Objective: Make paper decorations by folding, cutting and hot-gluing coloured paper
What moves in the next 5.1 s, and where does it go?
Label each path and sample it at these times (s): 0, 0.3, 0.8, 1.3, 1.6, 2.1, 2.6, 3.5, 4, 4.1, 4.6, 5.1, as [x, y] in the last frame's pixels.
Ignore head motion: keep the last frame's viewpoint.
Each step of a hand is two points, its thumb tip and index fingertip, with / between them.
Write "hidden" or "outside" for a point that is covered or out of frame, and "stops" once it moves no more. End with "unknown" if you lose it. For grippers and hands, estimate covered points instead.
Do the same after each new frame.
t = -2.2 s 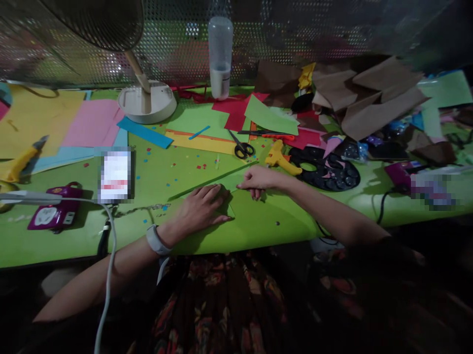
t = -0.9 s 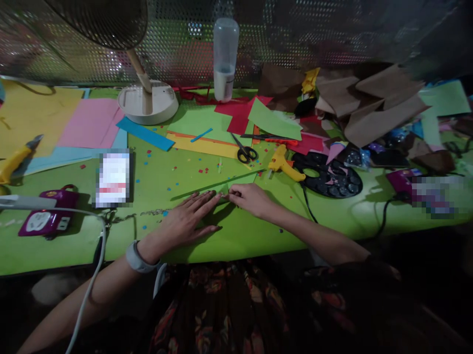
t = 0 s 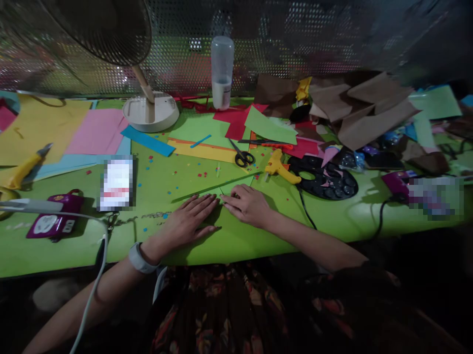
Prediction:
right hand: [226, 204]/[221, 198] [227, 205]/[220, 198] [225, 207]/[222, 198] [226, 206]/[222, 197] [226, 205]/[222, 197] [226, 206]/[222, 196] [226, 205]/[222, 196] [233, 200]/[229, 198] stops

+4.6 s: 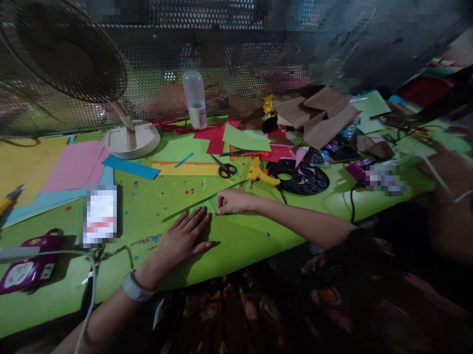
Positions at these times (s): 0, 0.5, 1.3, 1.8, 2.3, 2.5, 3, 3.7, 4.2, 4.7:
folded green paper: [211, 205] [211, 206] [212, 208] [210, 207] [210, 209] [209, 208] [210, 206] [209, 206] [219, 210] [218, 207]
left hand: [212, 246]/[212, 215] [204, 251]/[206, 221] [219, 218]/[211, 232] [215, 219]/[203, 236] [197, 228]/[185, 244] [202, 217]/[199, 220] [213, 231]/[210, 209] [194, 213]/[197, 204] [217, 233]/[222, 220] [220, 233]/[223, 222]
right hand: [218, 215]/[220, 209] [219, 214]/[221, 210] [220, 214]/[222, 210] [218, 215]/[222, 210] [218, 215]/[222, 211] [217, 205]/[221, 205] [222, 212]/[219, 208] [227, 205]/[219, 209] [235, 206]/[227, 209] [229, 209]/[229, 208]

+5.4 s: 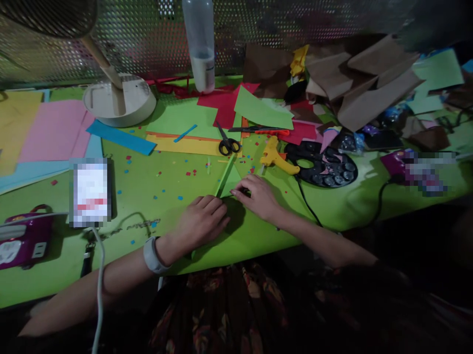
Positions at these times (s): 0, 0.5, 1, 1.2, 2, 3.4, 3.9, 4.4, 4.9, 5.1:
left hand: [229, 218]/[226, 210] [231, 218]/[225, 198] [232, 219]/[227, 200] [232, 218]/[226, 200] [230, 217]/[228, 197] [231, 216]/[224, 201] [231, 221]/[227, 198] stops
right hand: [232, 191]/[235, 193] [235, 190]/[237, 192] [235, 190]/[236, 190] [236, 189]/[234, 188] [234, 187]/[237, 190] [231, 213]/[230, 190] [242, 190]/[241, 185] [232, 188]/[238, 194] [228, 192]/[237, 196] [227, 193]/[238, 197]

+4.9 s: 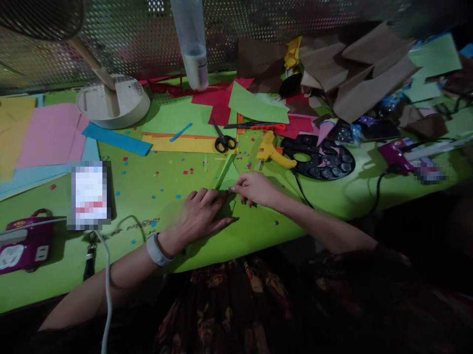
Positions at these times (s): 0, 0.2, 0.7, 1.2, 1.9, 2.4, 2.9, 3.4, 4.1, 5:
folded green paper: [225, 190] [224, 189] [225, 190] [225, 190] [226, 189] [221, 193] [220, 199] [220, 200] [209, 193] [211, 189]
left hand: [232, 221]/[226, 195] [233, 221]/[226, 195] [232, 221]/[225, 196] [232, 220]/[227, 196] [231, 220]/[227, 196] [216, 217]/[218, 199] [208, 218]/[211, 211] [217, 215]/[216, 200] [199, 208]/[202, 193] [206, 208]/[212, 194]
right hand: [226, 189]/[235, 192] [225, 190]/[236, 194] [235, 184]/[240, 188] [230, 215]/[227, 188] [233, 211]/[229, 188] [226, 204]/[236, 196] [225, 207]/[229, 199] [226, 197]/[223, 188] [214, 192]/[209, 178] [218, 190]/[218, 187]

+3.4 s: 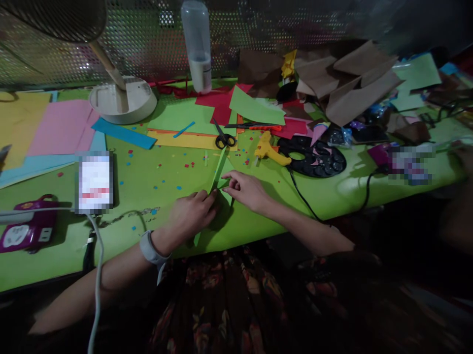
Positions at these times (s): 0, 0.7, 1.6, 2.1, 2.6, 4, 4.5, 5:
folded green paper: [219, 192] [209, 184] [210, 181] stops
left hand: [215, 206]/[215, 192] [198, 198]/[202, 185] [205, 198]/[211, 186] [201, 200]/[210, 187] [202, 196]/[209, 187] [207, 193]/[212, 180] [207, 193]/[212, 182] [206, 195]/[211, 184]
right hand: [224, 189]/[221, 180] [213, 184]/[209, 171] [217, 182]/[217, 180] [216, 188]/[211, 192] [219, 186]/[214, 191] [217, 200]/[215, 186] [218, 202]/[215, 188] [218, 194]/[214, 183]

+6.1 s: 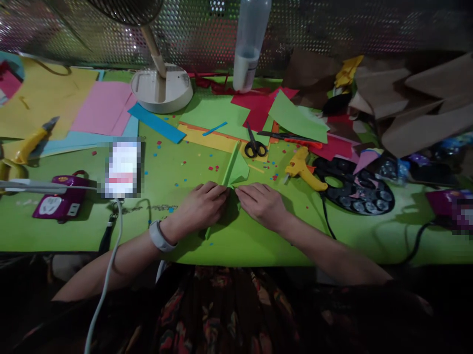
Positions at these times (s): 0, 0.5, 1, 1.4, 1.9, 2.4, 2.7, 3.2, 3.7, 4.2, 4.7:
right hand: [241, 198]/[233, 193] [241, 199]/[233, 197] [240, 199]/[234, 198] [241, 200]/[234, 198] [241, 202]/[234, 199] [238, 197]/[241, 188] [241, 195]/[236, 195] [240, 198]/[235, 196] [237, 207]/[235, 199] [239, 211]/[236, 201] [239, 213]/[236, 202]

